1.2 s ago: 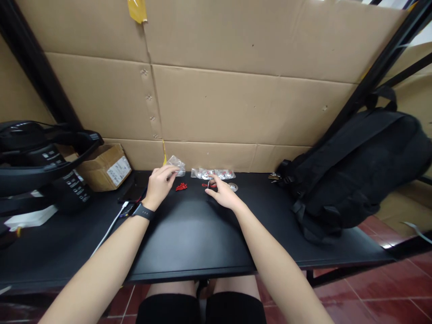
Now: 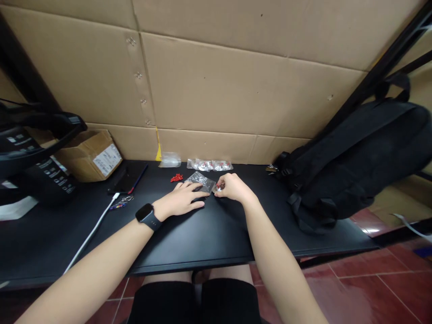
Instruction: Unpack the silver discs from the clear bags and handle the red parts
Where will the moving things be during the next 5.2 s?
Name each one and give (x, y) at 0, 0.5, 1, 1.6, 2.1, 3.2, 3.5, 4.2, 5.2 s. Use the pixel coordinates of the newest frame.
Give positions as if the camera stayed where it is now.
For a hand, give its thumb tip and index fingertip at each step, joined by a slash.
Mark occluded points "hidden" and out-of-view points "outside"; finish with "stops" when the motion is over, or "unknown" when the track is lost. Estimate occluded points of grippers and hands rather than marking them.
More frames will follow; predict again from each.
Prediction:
small clear plastic bag: (202, 182) (202, 181) (200, 182) (197, 182) (203, 182) (199, 181) (201, 178) (198, 178) (197, 174)
silver disc with red loop: (217, 188) (216, 186) (211, 188) (204, 189) (208, 188) (199, 183) (201, 181) (198, 182) (198, 178)
left hand: (204, 204)/(210, 196) (206, 204)/(212, 196) (204, 206)/(211, 198) (203, 207)/(210, 199) (204, 208)/(210, 200) (197, 183)/(193, 189) (196, 178)/(191, 184) (193, 176)/(187, 168) (193, 180)/(188, 167)
right hand: (217, 195)/(218, 190) (215, 194)/(216, 189) (211, 195)/(212, 188) (207, 193)/(209, 185) (205, 182)/(209, 177) (205, 186)/(206, 187) (207, 181)/(207, 184) (204, 179)/(204, 178) (206, 184)/(207, 172)

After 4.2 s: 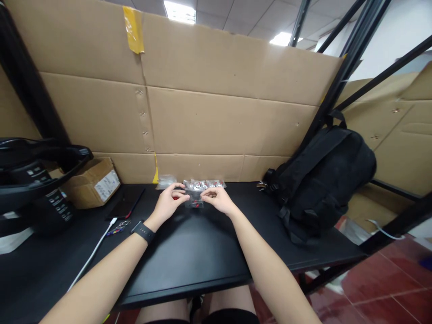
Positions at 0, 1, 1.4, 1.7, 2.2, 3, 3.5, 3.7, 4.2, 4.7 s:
small clear plastic bag: (194, 198) (193, 194) (194, 199) (193, 206) (193, 200) (192, 205) (204, 182) (203, 186) stops
silver disc with red loop: (195, 202) (195, 197) (195, 200) (195, 206) (194, 201) (194, 206) (207, 183) (205, 188) stops
left hand: (190, 197)/(184, 189) (190, 200)/(185, 188) (188, 203)/(188, 191) (184, 208)/(193, 202) (186, 206)/(192, 195) (186, 204)/(187, 189) (169, 200)/(174, 193) (173, 205)/(177, 196) (175, 202)/(177, 202) (178, 200)/(179, 200)
right hand: (200, 199)/(200, 198) (202, 203)/(202, 191) (202, 202)/(201, 191) (202, 203)/(196, 204) (200, 204)/(196, 197) (199, 208)/(197, 199) (213, 183)/(211, 177) (213, 185)/(213, 179) (223, 203)/(219, 197) (223, 204)/(220, 195)

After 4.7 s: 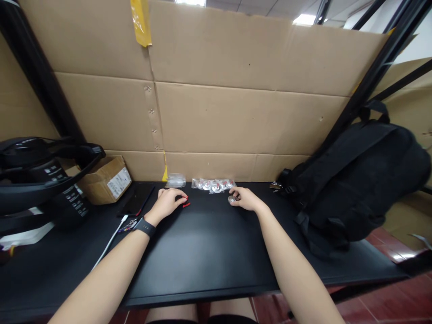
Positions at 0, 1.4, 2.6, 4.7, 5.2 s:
silver disc: (232, 199) (206, 199) (199, 198) stops
red cord loop: (185, 198) (199, 197) stops
left hand: (186, 199)/(187, 200) (200, 200)/(196, 199) (202, 199)/(196, 193) (202, 200)/(196, 192) (199, 199)/(197, 192)
right hand: (233, 205)/(229, 195) (205, 207)/(207, 196) (198, 208)/(201, 196) (203, 198)/(203, 199) (203, 199)/(203, 199)

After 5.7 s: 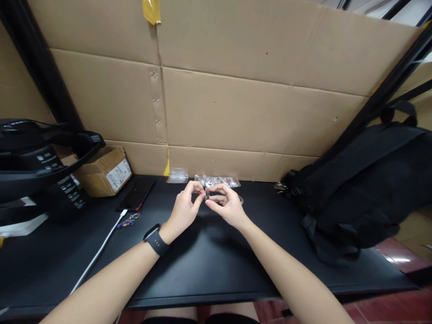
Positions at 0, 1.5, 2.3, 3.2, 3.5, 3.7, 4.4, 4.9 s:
left hand: (204, 195)/(203, 191) (209, 196)/(203, 192) (209, 200)/(208, 197) (208, 196)/(196, 186) (208, 195)/(195, 187) (207, 197)/(196, 188) (212, 201)/(211, 190) (213, 203)/(211, 189)
right hand: (208, 203)/(212, 192) (210, 207)/(211, 188) (210, 208)/(212, 190) (210, 202)/(210, 196) (210, 200)/(210, 196) (209, 199)/(210, 198) (213, 194)/(212, 200) (216, 193)/(213, 198)

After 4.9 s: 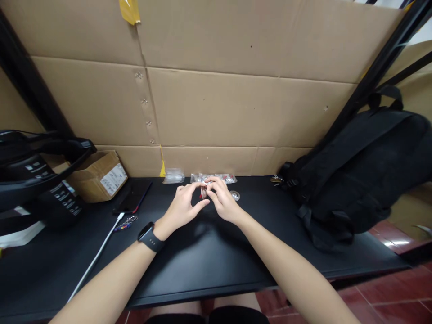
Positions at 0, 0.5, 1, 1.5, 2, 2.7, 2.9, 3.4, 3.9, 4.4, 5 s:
silver disc: (203, 193) (199, 190) (206, 203) (203, 218) stops
red cord loop: (205, 192) (206, 190) (204, 195) (203, 213) stops
silver disc: (235, 195) (235, 195) (235, 195) (233, 194) (233, 194) (219, 193) (212, 191) (203, 191) (202, 193) (202, 192) (205, 194)
red cord loop: hidden hidden hidden hidden (187, 200) (191, 202) (192, 190) (197, 191) (199, 191) (199, 193) (208, 194)
left hand: (208, 200)/(206, 187) (205, 195)/(204, 186) (206, 200)/(208, 197) (205, 207)/(206, 206) (187, 204)/(187, 201) (190, 201)/(188, 204) (191, 192)/(191, 193) (197, 192)/(197, 194) (201, 194)/(202, 198) (200, 195)/(201, 195) (206, 200)/(208, 186)
right hand: (210, 191)/(208, 195) (212, 188)/(211, 192) (204, 196)/(206, 196) (233, 201)/(230, 192) (232, 200)/(230, 193) (215, 202)/(215, 193) (209, 202)/(210, 187) (202, 201)/(204, 183) (200, 204)/(202, 187) (203, 197)/(204, 196) (208, 193)/(208, 199)

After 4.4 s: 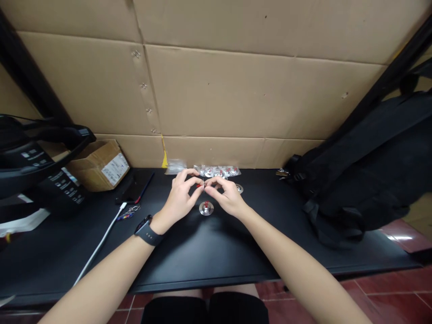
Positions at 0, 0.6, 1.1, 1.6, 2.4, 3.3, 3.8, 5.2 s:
silver disc: (204, 184) (207, 186) (215, 192) stops
red cord loop: (201, 184) (210, 186) (216, 188) (217, 192) (217, 192) hidden hidden hidden
silver disc: (240, 188) (240, 188) (238, 188) (237, 188) (235, 186) (214, 182) (204, 186) (205, 190)
red cord loop: hidden hidden hidden hidden (185, 188) (202, 185) (201, 185) (206, 190)
left hand: (202, 187)/(203, 187) (208, 192)/(210, 178) (190, 185)/(196, 173) (179, 186)/(189, 186) (182, 186)/(186, 185) (202, 187)/(203, 185) stops
right hand: (205, 189)/(206, 189) (210, 185)/(210, 191) (218, 186)/(219, 192) (238, 196)/(234, 187) (237, 192)/(235, 186) (216, 190)/(214, 179) (205, 194)/(207, 184) (208, 194)/(206, 196)

